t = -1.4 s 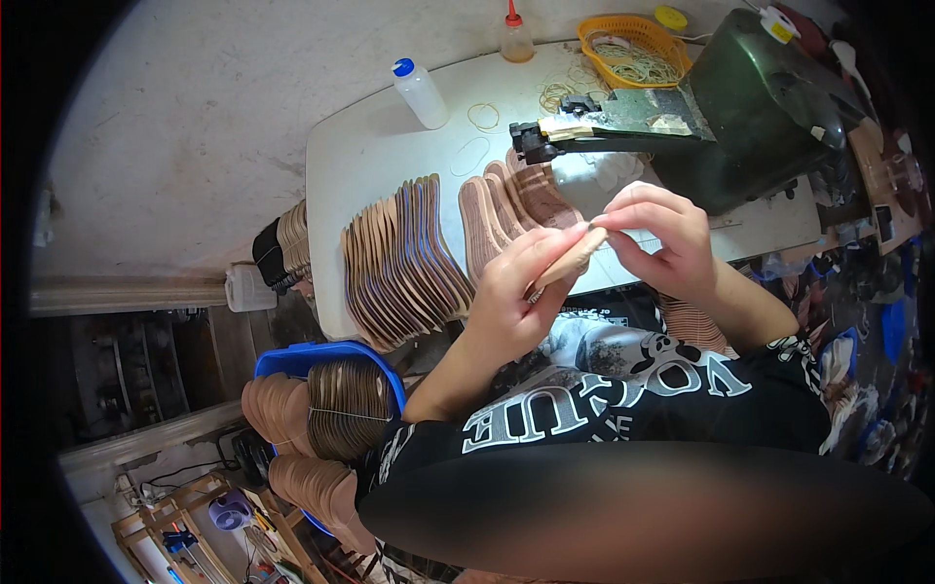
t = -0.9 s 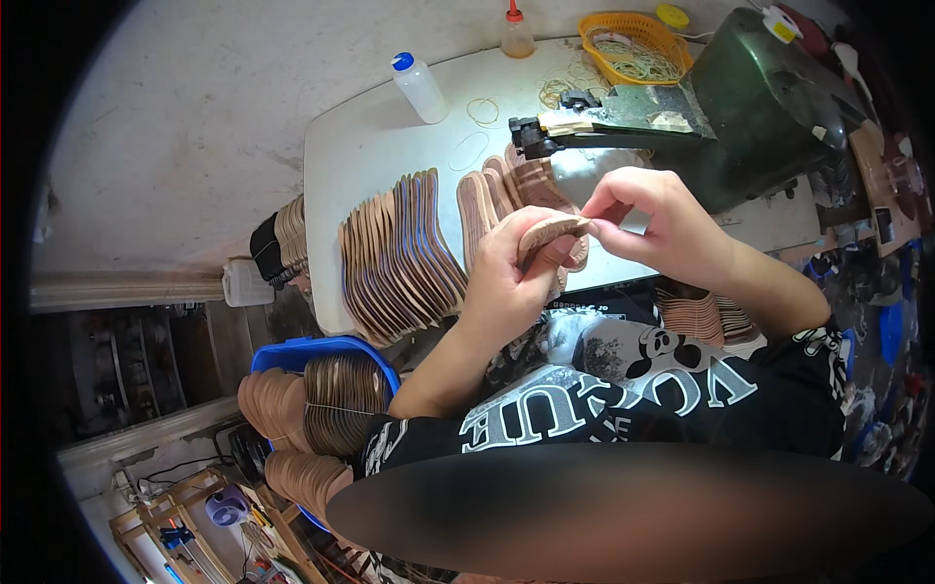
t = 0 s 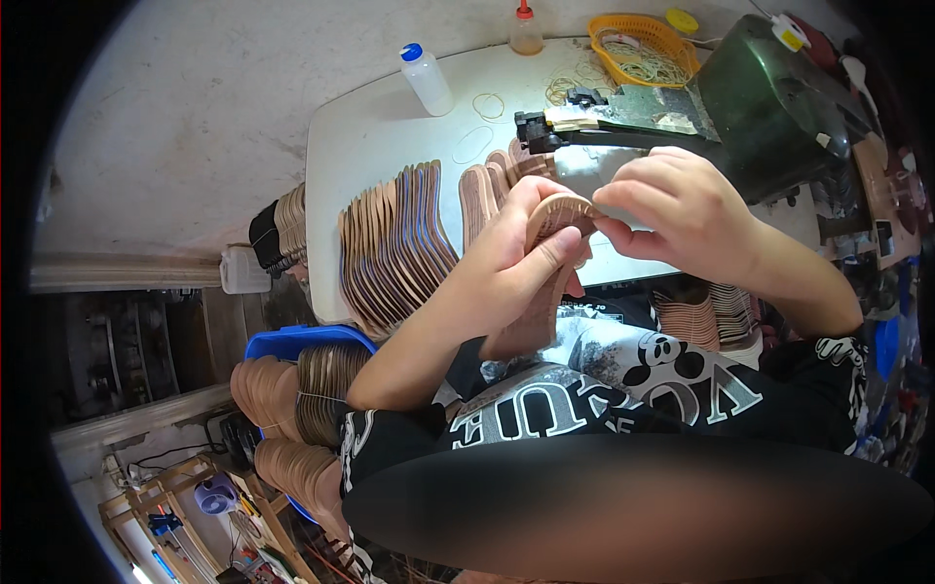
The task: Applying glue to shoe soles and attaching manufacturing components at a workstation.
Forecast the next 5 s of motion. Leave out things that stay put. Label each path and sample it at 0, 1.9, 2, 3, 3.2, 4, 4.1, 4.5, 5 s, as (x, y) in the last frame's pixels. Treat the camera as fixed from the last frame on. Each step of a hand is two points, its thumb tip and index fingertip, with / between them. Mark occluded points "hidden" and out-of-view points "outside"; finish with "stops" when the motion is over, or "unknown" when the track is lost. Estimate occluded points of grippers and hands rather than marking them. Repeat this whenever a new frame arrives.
pinkish-brown insole with beige edging: (544, 277) (541, 307) (541, 307) (495, 121) (512, 110) (499, 133) (492, 142) (503, 145) (532, 175)
left hand: (576, 234)/(576, 211) (607, 253)/(614, 229) (609, 256)/(616, 231) (527, 115)/(509, 111) (547, 112)/(528, 105) (544, 118)/(516, 123) (543, 122)/(517, 129) (545, 125)/(513, 134) (558, 149)/(527, 160)
right hand: (613, 223)/(623, 211) (613, 231)/(606, 208) (614, 229)/(607, 208) (568, 140)/(537, 144) (576, 134)/(547, 139) (585, 117)/(555, 139) (584, 114)/(553, 139) (572, 129)/(551, 145) (582, 154)/(568, 176)

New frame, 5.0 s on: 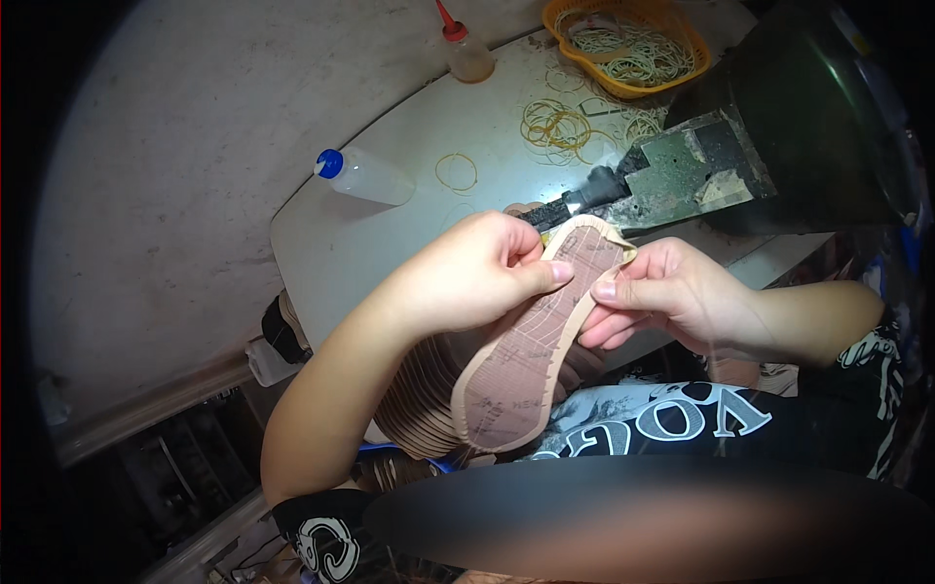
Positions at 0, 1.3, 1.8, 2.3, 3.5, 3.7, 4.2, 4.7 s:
pinkish-brown insole with beige edging: (541, 327) (561, 455) (503, 432) (464, 438) (414, 427) (450, 438) (492, 464) (512, 452)
white glue bottle with blue cap: (365, 177) (365, 177) (365, 177) (365, 177) (316, 259) (357, 348) (420, 382) (428, 382)
left hand: (566, 275)/(529, 298) (600, 417)/(630, 402) (553, 395)/(540, 380) (532, 405)/(542, 397) (345, 407)/(378, 369) (364, 412)/(413, 372) (387, 435)/(445, 395) (402, 422)/(468, 384)
right hand: (601, 280)/(586, 307) (671, 447)/(649, 441) (656, 413)/(644, 391) (594, 453)/(583, 410) (342, 264)/(308, 185) (414, 324)/(320, 296) (496, 338)/(379, 340) (510, 329)/(395, 339)

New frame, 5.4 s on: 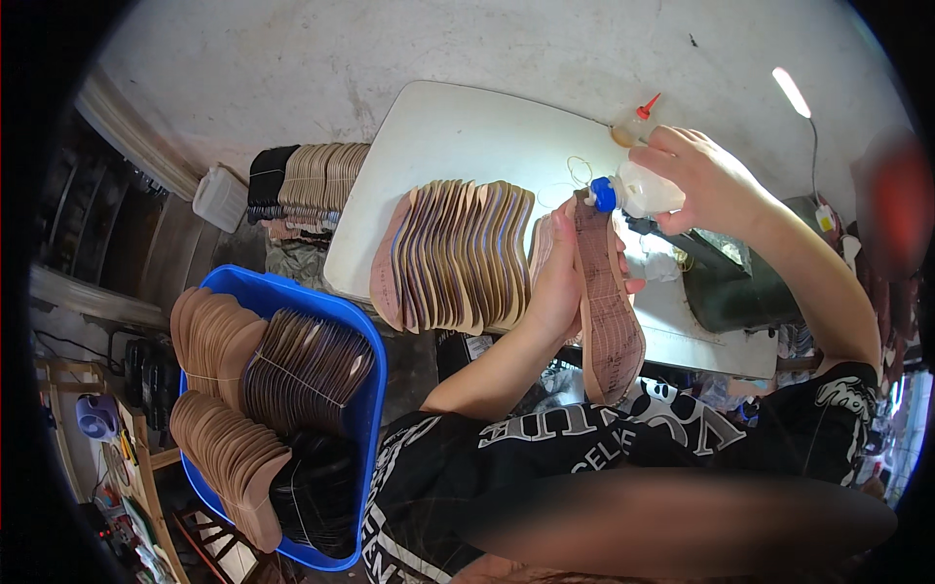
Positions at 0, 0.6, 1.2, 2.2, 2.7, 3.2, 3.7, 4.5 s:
pinkish-brown insole with beige edging: (603, 292) (585, 281) (529, 256) (479, 283) (548, 306) (577, 297) (570, 306) (588, 336)
white glue bottle with blue cap: (640, 190) (617, 150) (560, 116) (540, 107) stops
left hand: (547, 213)/(614, 224) (514, 199)/(588, 207) (461, 200)/(532, 196) (438, 199)/(495, 223) (551, 227)/(574, 264) (565, 228)/(602, 249) (569, 239)/(599, 262) (592, 281)/(611, 303)
right hand: (669, 211)/(640, 161) (629, 187)/(616, 122) (554, 115)/(578, 105) (546, 245)/(544, 226) (595, 314)/(587, 305) (640, 309)/(634, 303) (640, 303)/(634, 296) (641, 293)/(625, 291)

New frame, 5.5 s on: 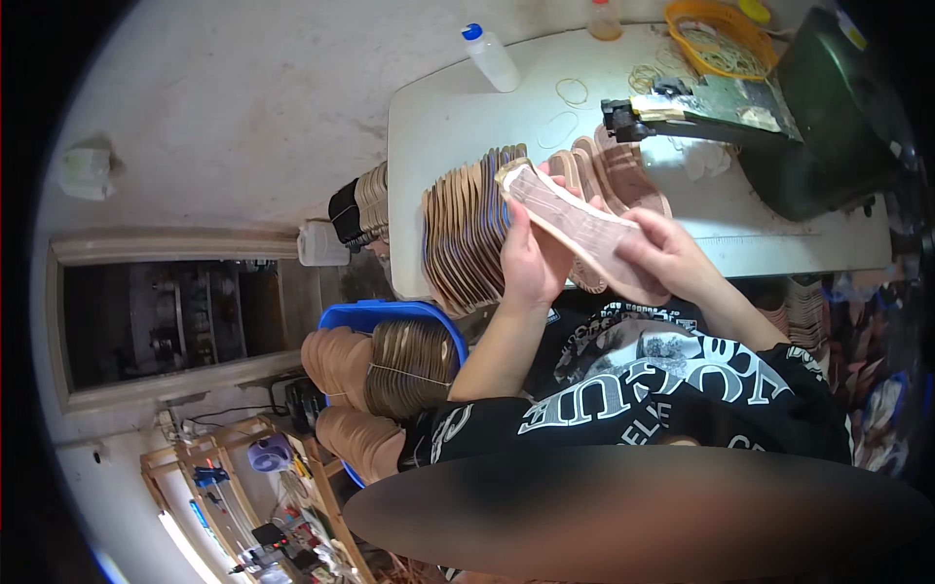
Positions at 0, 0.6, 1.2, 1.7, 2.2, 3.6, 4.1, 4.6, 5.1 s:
pinkish-brown insole with beige edging: (581, 231) (454, 207) (457, 197) (489, 209) (482, 193) (573, 283) (575, 290) (588, 297) (598, 298)
left hand: (505, 200)/(548, 169) (505, 235)/(418, 173) (508, 203)/(436, 198) (431, 203)/(491, 149) (452, 196)/(479, 149) (600, 259)/(610, 262) (609, 257)/(622, 270) (617, 251)/(633, 263) (614, 243)/(636, 276)
right hand: (622, 238)/(614, 235) (625, 210)/(595, 137) (538, 212)/(492, 187) (562, 205)/(520, 199) (587, 242)/(564, 167) (616, 236)/(611, 223) (628, 244)/(628, 233) (635, 251)/(636, 242) (623, 243)/(646, 258)

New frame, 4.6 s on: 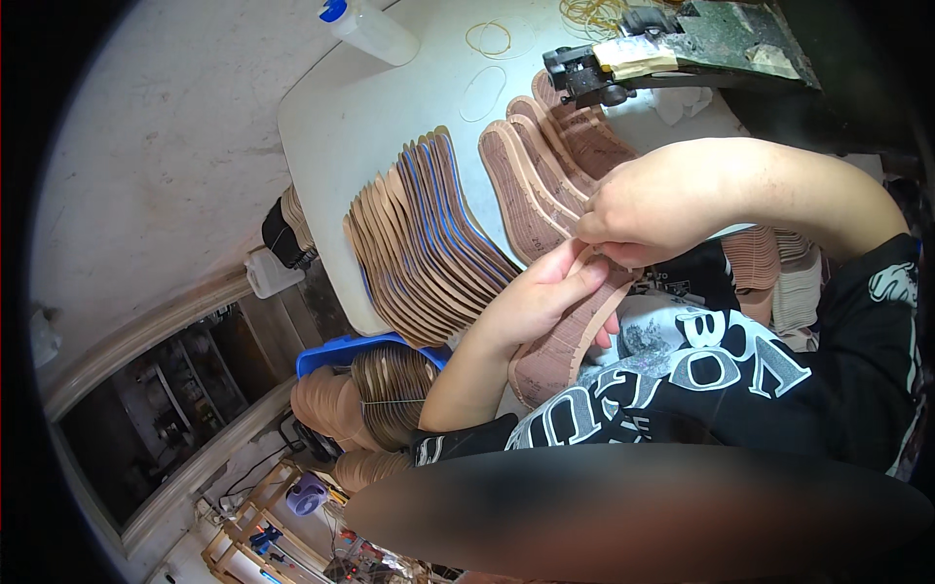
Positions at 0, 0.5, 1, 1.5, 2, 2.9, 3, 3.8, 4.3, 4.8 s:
pinkish-brown insole with beige edging: (576, 321) (588, 325) (592, 326) (599, 328) (599, 329) (602, 327) (602, 327) (577, 304) (560, 300) (567, 309)
left hand: (601, 260)/(619, 257) (596, 253)/(627, 278) (592, 247)/(632, 281) (607, 253)/(643, 278) (607, 254)/(644, 277) (604, 252)/(641, 282) (603, 251)/(641, 282) (552, 216)/(614, 252) (521, 217)/(588, 240) (538, 226)/(596, 253)
right hand: (624, 254)/(621, 237) (608, 252)/(637, 257) (613, 260)/(643, 274) (619, 257)/(651, 276) (618, 265)/(653, 284) (634, 250)/(643, 281) (633, 250)/(641, 281) (623, 217)/(621, 219) (598, 236)/(595, 209) (612, 261)/(575, 189)

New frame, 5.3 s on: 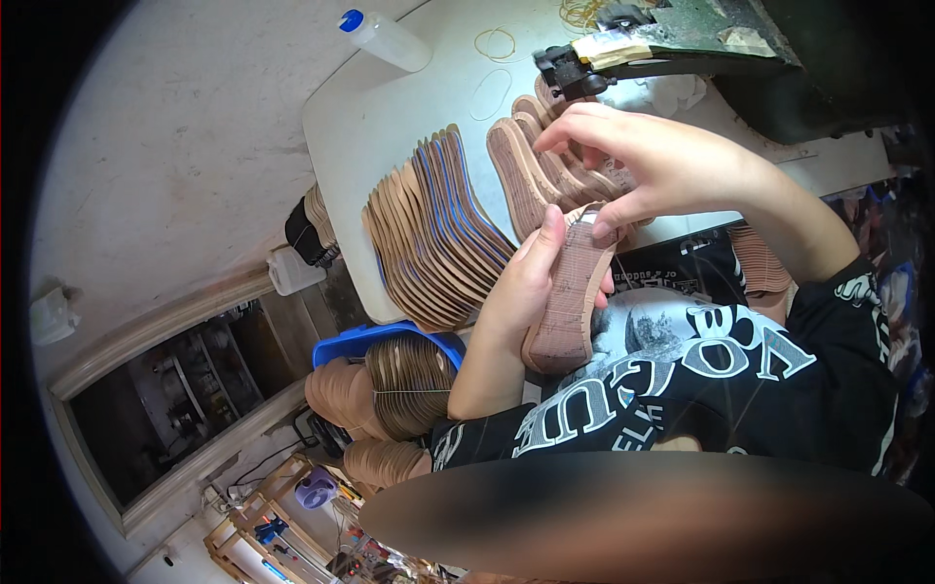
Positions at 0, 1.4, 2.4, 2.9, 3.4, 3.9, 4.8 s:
pinkish-brown insole with beige edging: (573, 285) (563, 288) (595, 257) (538, 140) (529, 81) (520, 73) (576, 137)
left hand: (547, 205)/(605, 238) (512, 225)/(577, 211) (570, 194)/(601, 188) (567, 108)/(545, 123) (576, 56)/(554, 77) (567, 55)/(545, 74) (585, 48)/(569, 88)
right hand: (603, 223)/(550, 150) (642, 175)/(623, 170) (619, 250)/(632, 254) (574, 140)/(545, 154) (574, 84)/(528, 102) (572, 73)/(524, 94) (604, 53)/(599, 101)

